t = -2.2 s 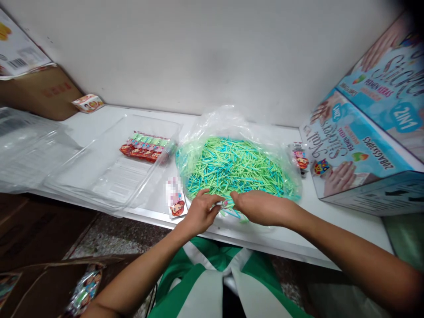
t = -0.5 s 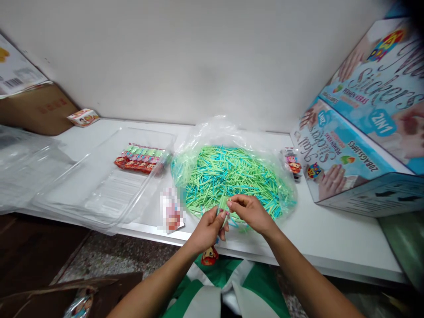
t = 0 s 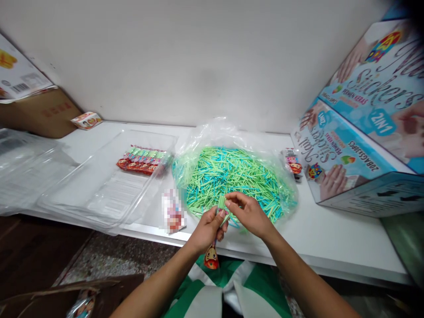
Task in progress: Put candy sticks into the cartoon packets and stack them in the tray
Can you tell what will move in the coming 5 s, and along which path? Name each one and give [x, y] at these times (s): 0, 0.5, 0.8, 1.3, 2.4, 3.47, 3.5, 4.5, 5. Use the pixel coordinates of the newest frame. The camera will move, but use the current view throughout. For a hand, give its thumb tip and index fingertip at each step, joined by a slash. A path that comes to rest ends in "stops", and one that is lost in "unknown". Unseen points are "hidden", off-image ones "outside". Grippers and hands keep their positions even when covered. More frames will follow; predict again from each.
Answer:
cartoon candy packet: [213, 249] [213, 250] [212, 252] [212, 250] [208, 242] [213, 242] [213, 242] [211, 200] [150, 159]
bunch of green and blue candy sticks: [223, 210] [224, 216] [225, 215] [225, 213] [216, 203] [219, 209] [219, 209] [211, 199] [149, 144]
left hand: [226, 211]/[224, 219] [225, 211]/[224, 219] [227, 214]/[228, 223] [226, 213]/[227, 222] [218, 208]/[219, 213] [227, 219]/[220, 214] [227, 219]/[220, 214] [212, 207]/[210, 197] [148, 151]/[149, 150]
right hand: [227, 203]/[225, 201] [230, 204]/[230, 208] [227, 203]/[222, 201] [229, 204]/[224, 200] [238, 198]/[234, 197] [229, 189]/[228, 185] [228, 192]/[227, 188] [225, 192]/[222, 193] [237, 187]/[236, 186]

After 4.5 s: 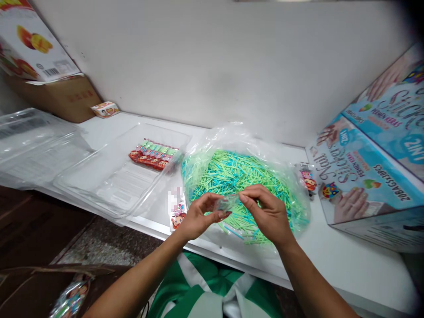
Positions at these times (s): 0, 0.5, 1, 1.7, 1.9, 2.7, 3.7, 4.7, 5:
cartoon candy packet: [225, 206] [166, 154] [166, 157] hidden hidden hidden hidden hidden hidden
cartoon candy packet: [178, 210] [178, 210] [178, 210] [178, 210] [179, 210] [203, 237] [213, 243] [223, 213] [230, 204]
bunch of green and blue candy sticks: [225, 204] [167, 139] [169, 151] hidden hidden hidden hidden hidden hidden
left hand: [226, 213]/[223, 201] [165, 146]/[165, 145] [168, 150]/[165, 145] [177, 204]/[168, 205] [174, 203]/[169, 207] [196, 219]/[197, 223] [222, 219]/[223, 222] [231, 197]/[227, 199] [234, 188]/[231, 191]
right hand: [242, 200]/[238, 200] [253, 195]/[250, 194] [258, 198]/[257, 196] [241, 208]/[237, 208] [243, 216]/[240, 215] [214, 234]/[212, 225] unknown

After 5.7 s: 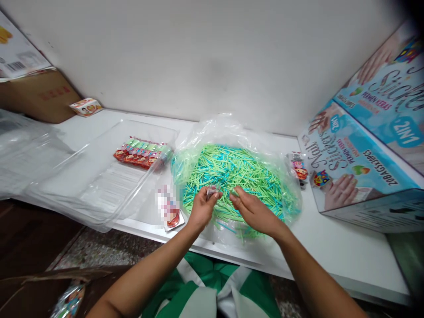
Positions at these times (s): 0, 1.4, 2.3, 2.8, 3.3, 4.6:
cartoon candy packet: [212, 194] [207, 242] [207, 251] [207, 252] [206, 253] [199, 251]
bunch of green and blue candy sticks: [234, 193] [220, 201] [219, 207] stops
left hand: [221, 193]/[217, 193] [224, 210]/[224, 217] [223, 213]/[223, 222] [225, 214]/[224, 222] [225, 215]/[224, 224] [218, 215]/[220, 222]
right hand: [230, 197]/[232, 203] [223, 199]/[220, 198] [225, 201]/[221, 202] [228, 203]/[226, 199] [224, 201]/[223, 200] [227, 205]/[224, 207]

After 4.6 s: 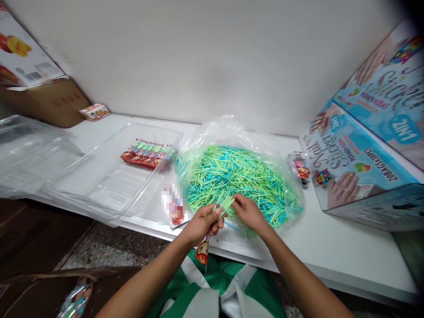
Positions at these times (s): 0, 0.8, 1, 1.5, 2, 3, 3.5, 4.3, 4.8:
cartoon candy packet: [205, 243] [202, 239] [201, 238] [201, 234] [202, 233] [214, 201] [190, 179] [146, 155] hidden
bunch of green and blue candy sticks: [225, 205] [216, 207] [217, 208] [219, 204] [221, 207] [214, 200] [189, 172] [151, 148] hidden
left hand: [222, 209]/[224, 217] [219, 205]/[221, 212] [221, 204]/[220, 213] [224, 207]/[222, 217] [226, 212]/[223, 216] [218, 214]/[216, 189] [187, 180]/[186, 177] [151, 148]/[150, 142] [169, 203]/[162, 208]
right hand: [230, 201]/[227, 204] [237, 198]/[238, 201] [241, 197]/[241, 202] [239, 201]/[241, 205] [234, 201]/[236, 206] [228, 196]/[225, 199] [233, 183]/[229, 181] [245, 188]/[244, 188] [228, 205]/[225, 207]

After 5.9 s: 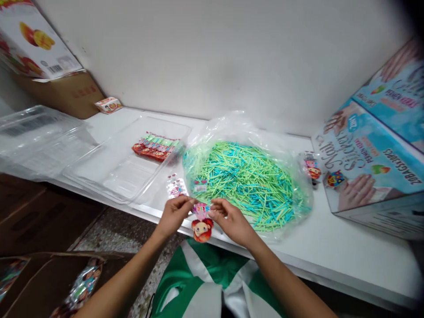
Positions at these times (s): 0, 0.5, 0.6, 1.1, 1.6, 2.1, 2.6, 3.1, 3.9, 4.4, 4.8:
cartoon candy packet: [201, 213] [215, 219] [215, 220] [207, 217] [213, 185] [245, 160] [239, 159] [227, 152] [227, 193] [226, 187] [233, 195]
bunch of green and blue candy sticks: hidden hidden hidden hidden hidden [246, 178] [251, 176] [239, 187] [243, 183] [239, 188] [236, 193]
left hand: [193, 199]/[195, 203] [218, 201]/[218, 202] [217, 201]/[217, 202] [212, 197]/[213, 200] [217, 171]/[217, 174] [248, 148]/[249, 152] [234, 156]/[236, 156] [234, 156]/[235, 157] [236, 186]/[236, 189] [233, 193]/[230, 194] [232, 202]/[236, 198]
right hand: [212, 211]/[212, 205] [230, 219]/[230, 224] [240, 216]/[239, 218] [239, 208]/[240, 201] [249, 188]/[250, 191] [245, 183]/[249, 189] [263, 162]/[253, 169] [237, 188]/[239, 194] [244, 189]/[249, 193] [243, 195]/[249, 198] [247, 201]/[237, 194]

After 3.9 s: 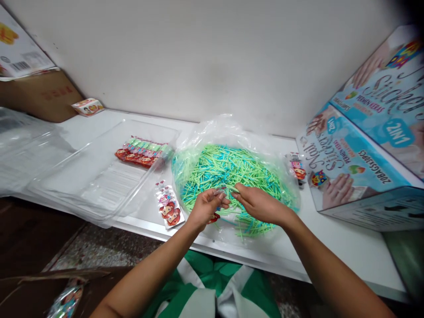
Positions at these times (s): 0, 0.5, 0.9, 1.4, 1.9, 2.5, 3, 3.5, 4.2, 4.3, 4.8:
cartoon candy packet: [216, 205] [215, 198] [222, 204] [209, 237] [210, 239] [208, 244] stops
bunch of green and blue candy sticks: [233, 190] [229, 195] [226, 200] [222, 201] [222, 206] [222, 207] [224, 207] stops
left hand: [226, 195]/[226, 196] [223, 201]/[220, 202] [222, 211]/[227, 206] [222, 205]/[224, 213] [222, 207]/[223, 214] [224, 208]/[225, 216] [226, 209]/[226, 216] stops
right hand: [234, 197]/[239, 200] [233, 203]/[239, 206] [237, 209]/[227, 201] [227, 199]/[226, 198] [227, 201]/[227, 204] [227, 201]/[226, 204] [227, 201]/[226, 199] [230, 201]/[229, 197] [228, 202]/[228, 200] [229, 203]/[228, 196] [227, 201]/[225, 202]

